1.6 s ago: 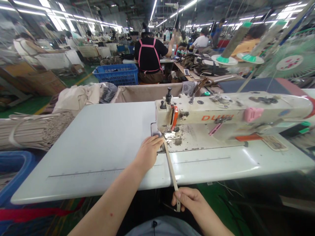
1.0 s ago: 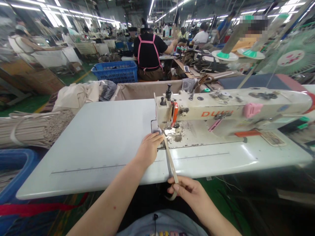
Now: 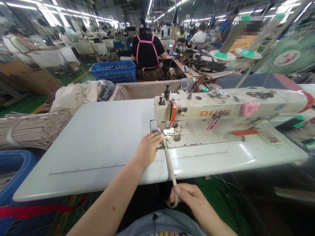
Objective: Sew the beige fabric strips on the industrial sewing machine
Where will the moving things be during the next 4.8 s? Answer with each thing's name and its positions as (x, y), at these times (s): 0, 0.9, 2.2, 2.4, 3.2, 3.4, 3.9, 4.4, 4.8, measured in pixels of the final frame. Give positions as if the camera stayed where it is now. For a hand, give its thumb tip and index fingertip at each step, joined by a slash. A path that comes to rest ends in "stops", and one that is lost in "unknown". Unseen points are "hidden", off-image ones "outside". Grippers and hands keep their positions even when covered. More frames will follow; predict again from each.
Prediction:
right hand: (174, 185)/(171, 200) (174, 182)/(170, 194) (174, 182)/(169, 191) (174, 182)/(171, 195) (176, 179)/(172, 192) (176, 179)/(171, 191) (174, 182)/(172, 197) (174, 183)/(169, 186) (175, 184)/(171, 192)

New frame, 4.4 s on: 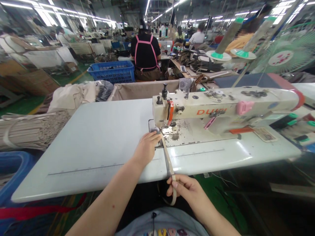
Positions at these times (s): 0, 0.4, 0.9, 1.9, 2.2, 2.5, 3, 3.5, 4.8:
right hand: (172, 180)/(167, 183) (173, 181)/(169, 189) (174, 179)/(170, 190) (173, 177)/(169, 187) (171, 183)/(171, 195) (169, 179)/(167, 181) (172, 178)/(168, 186) (172, 179)/(168, 187) (170, 185)/(170, 194)

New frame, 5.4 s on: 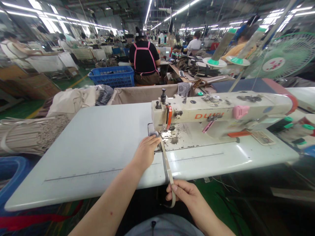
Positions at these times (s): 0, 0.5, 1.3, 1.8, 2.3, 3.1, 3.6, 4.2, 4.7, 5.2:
right hand: (171, 183)/(167, 191) (171, 183)/(167, 192) (172, 182)/(168, 192) (172, 181)/(168, 190) (170, 182)/(165, 186) (171, 184)/(167, 194) (171, 182)/(167, 192) (170, 182)/(168, 193) (168, 189)/(167, 195) (171, 185)/(167, 194)

